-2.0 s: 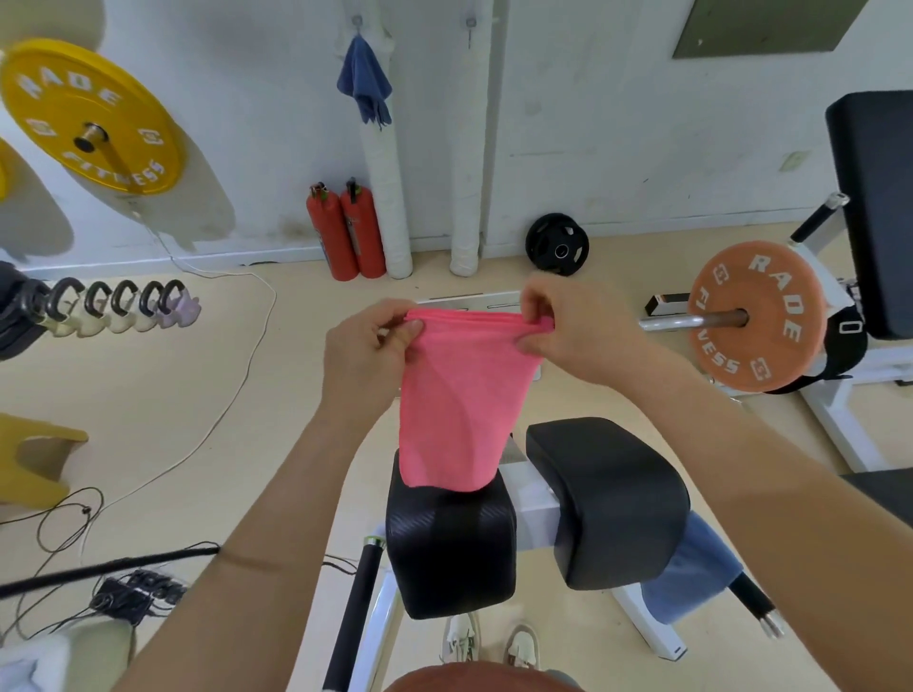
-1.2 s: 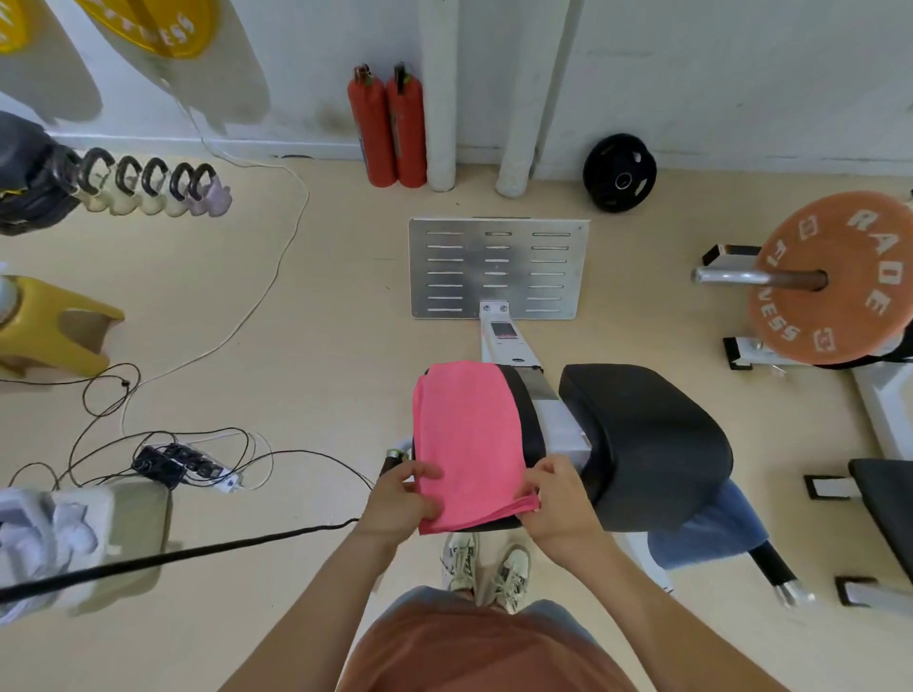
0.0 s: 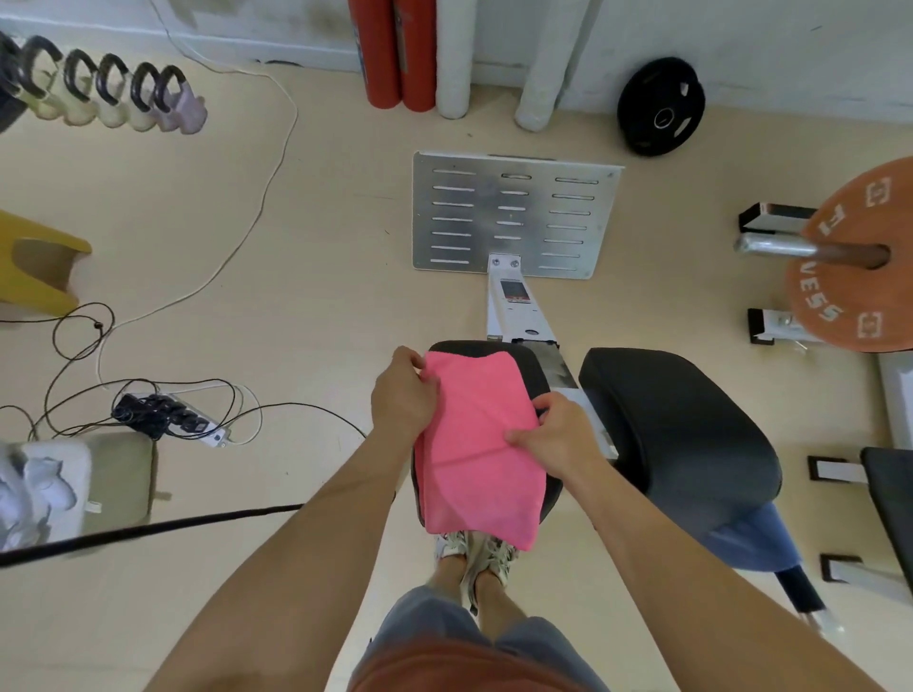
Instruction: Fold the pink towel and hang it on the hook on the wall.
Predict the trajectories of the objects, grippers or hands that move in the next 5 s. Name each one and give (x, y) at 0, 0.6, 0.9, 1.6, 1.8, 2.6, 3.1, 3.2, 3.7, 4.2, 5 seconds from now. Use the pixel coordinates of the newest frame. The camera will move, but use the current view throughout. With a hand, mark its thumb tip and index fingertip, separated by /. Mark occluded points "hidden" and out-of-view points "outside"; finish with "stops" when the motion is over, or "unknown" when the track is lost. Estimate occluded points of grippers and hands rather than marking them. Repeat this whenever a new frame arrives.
pink towel: (479, 447) (492, 434) (479, 452) (502, 516) (511, 519) outside hidden hidden outside outside outside
left hand: (428, 374)/(423, 367) (479, 472)/(488, 438) (505, 592)/(502, 514) (486, 603)/(487, 614) (493, 619)/(490, 627) outside unknown
right hand: (507, 432)/(528, 408) (516, 508)/(526, 515) (516, 519)/(500, 518) (523, 467)/(504, 482) (522, 443)/(517, 444) outside unknown

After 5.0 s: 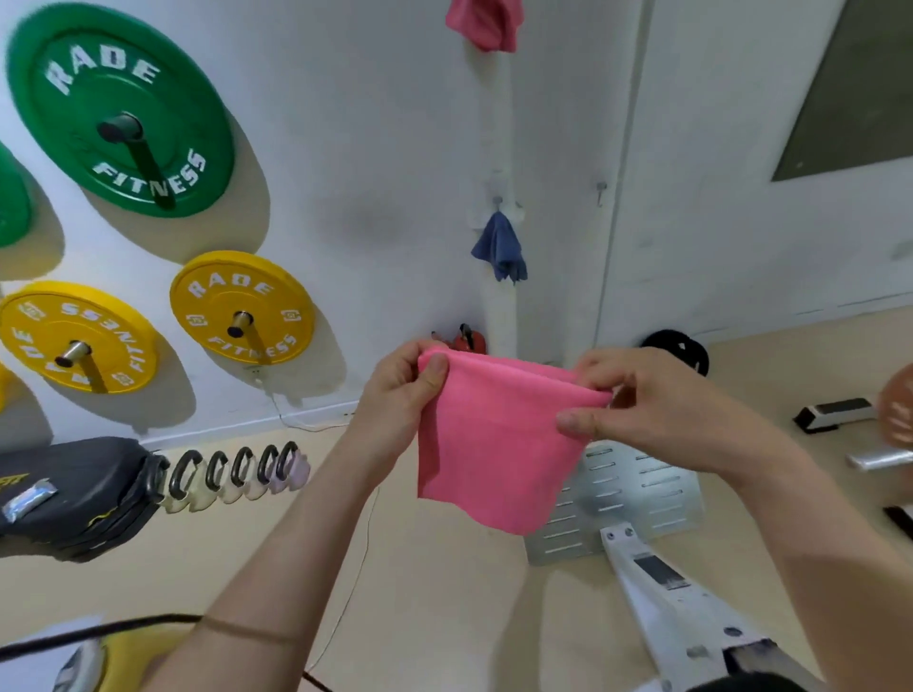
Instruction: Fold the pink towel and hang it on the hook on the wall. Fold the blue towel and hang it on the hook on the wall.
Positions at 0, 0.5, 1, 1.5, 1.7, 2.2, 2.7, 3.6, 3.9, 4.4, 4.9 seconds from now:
pink towel: (499, 435) (523, 276) (536, 206) (612, 125) (620, 82) outside outside outside outside outside outside
left hand: (447, 356)/(458, 364) (484, 253)/(490, 233) (552, 187)/(535, 189) (632, 78)/(630, 91) (637, 32)/(640, 40) outside outside outside outside outside (637, 30)/(655, 22)
right hand: (547, 419)/(568, 422) (511, 243)/(536, 244) (538, 172)/(555, 180) (636, 72)/(621, 92) (643, 34)/(630, 45) outside outside outside outside outside (659, 15)/(656, 18)

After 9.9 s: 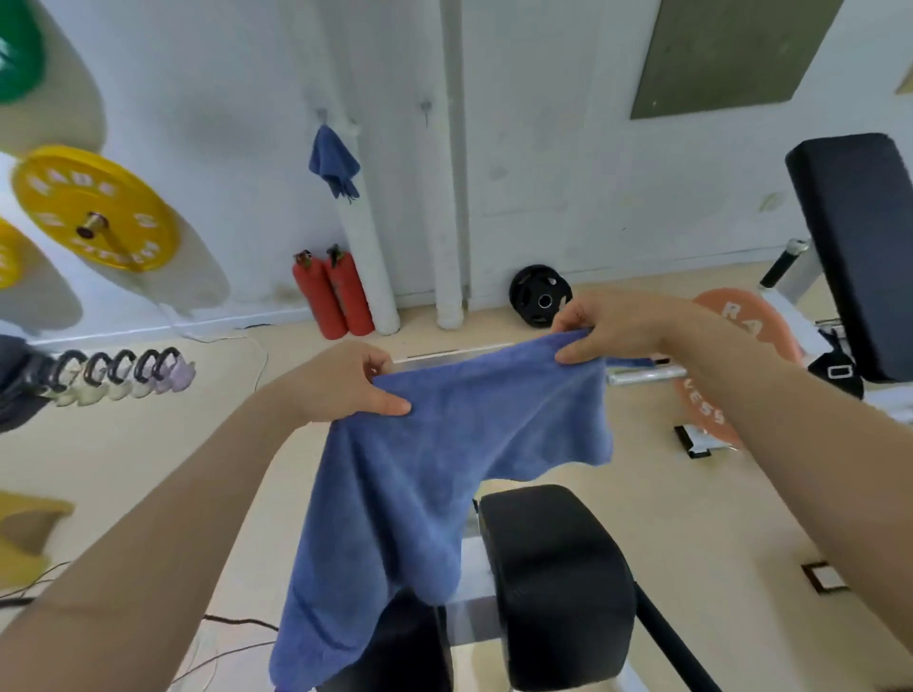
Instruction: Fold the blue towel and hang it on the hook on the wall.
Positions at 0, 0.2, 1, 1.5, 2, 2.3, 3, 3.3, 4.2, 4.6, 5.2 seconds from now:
blue towel: (428, 457) (429, 380) (467, 568) (467, 566) (455, 573) (450, 565) (435, 584) (423, 592) (426, 576) (398, 505) (434, 478)
left hand: (405, 408)/(377, 397) (313, 351)/(294, 356) (278, 652)/(292, 643) (281, 615)/(282, 628) (264, 616)/(264, 604) (271, 548)/(267, 550) (424, 523)/(427, 492) (402, 518)/(413, 513) (413, 507)/(418, 496) (289, 419)/(282, 413) (289, 436)/(290, 430)
right hand: (558, 355)/(564, 357) (565, 291)/(560, 291) (630, 636)/(616, 618) (615, 610)/(629, 615) (615, 619)/(615, 620) (621, 575)/(625, 575) (445, 519)/(427, 507) (437, 520)/(422, 511) (414, 515)/(397, 506) (542, 535)/(526, 530) (572, 425)/(558, 417)

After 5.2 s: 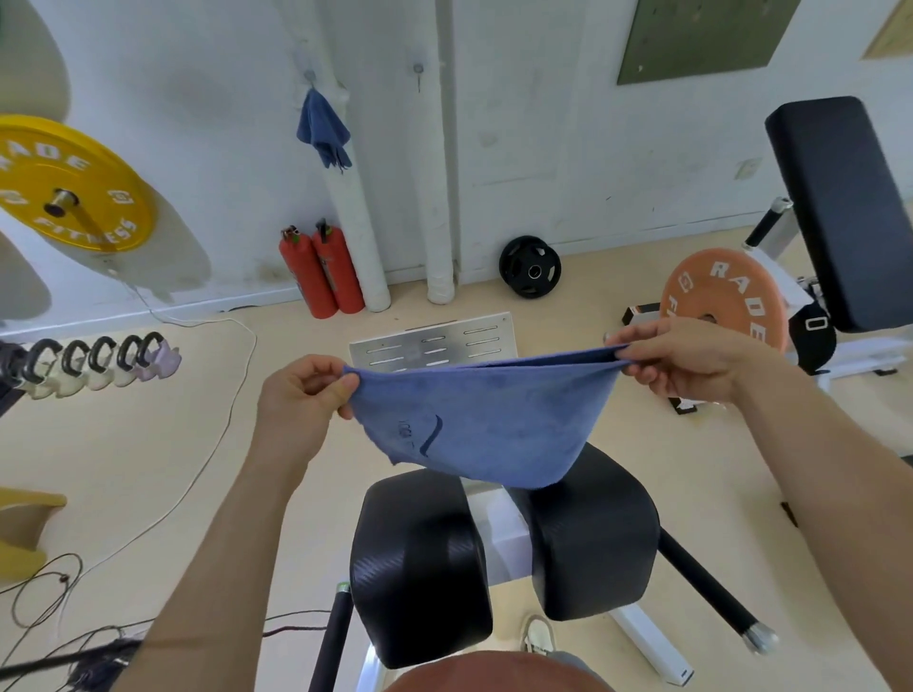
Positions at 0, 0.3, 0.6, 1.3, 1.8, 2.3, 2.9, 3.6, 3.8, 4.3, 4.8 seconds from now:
blue towel: (485, 418) (485, 405) (513, 358) (519, 517) (520, 518) (522, 522) (521, 516) (519, 507) (501, 528) (444, 488) (381, 344)
left hand: (351, 381)/(354, 373) (372, 373)/(378, 358) (387, 392)/(390, 375) (424, 570)/(420, 580) (422, 577)/(426, 569) (422, 597)/(440, 584) (459, 554)/(469, 565) (504, 474)/(517, 463) (500, 462)/(508, 449) (411, 439)/(414, 428) (322, 314)/(319, 304)
right hand: (619, 358)/(607, 350) (617, 327)/(600, 329) (666, 359)/(638, 351) (614, 575)/(626, 564) (614, 551)/(600, 551) (615, 565)/(618, 544) (612, 498)/(607, 493) (522, 451)/(522, 438) (511, 452)/(525, 446) (506, 502)/(536, 507) (450, 304)/(460, 305)

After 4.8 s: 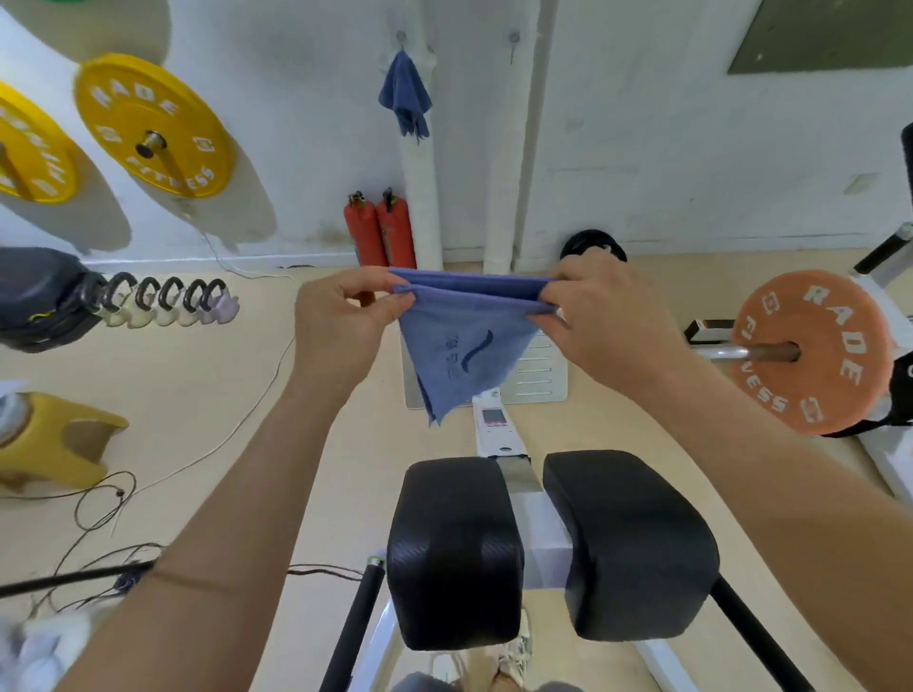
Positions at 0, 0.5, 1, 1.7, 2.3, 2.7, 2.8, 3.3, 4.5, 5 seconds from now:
blue towel: (464, 335) (450, 521) (443, 555) (449, 548) (449, 534) (446, 450) (446, 433) (437, 508) (440, 528) (451, 529)
left hand: (407, 295)/(408, 285) (397, 573)/(410, 549) (390, 649)/(414, 654) (406, 489)/(396, 491) (410, 457)/(416, 456) (413, 411)/(425, 398) (409, 426)/(420, 411) (398, 559)/(412, 547) (446, 485)/(454, 473) (444, 482)/(445, 481)
right hand: (543, 303)/(552, 305) (541, 594)/(532, 600) outside/(466, 686) (467, 478)/(475, 476) (466, 456)/(464, 455) (480, 407)/(471, 400) (480, 418)/(471, 409) (482, 542)/(474, 537) (455, 479)/(458, 469) (455, 485)/(474, 491)

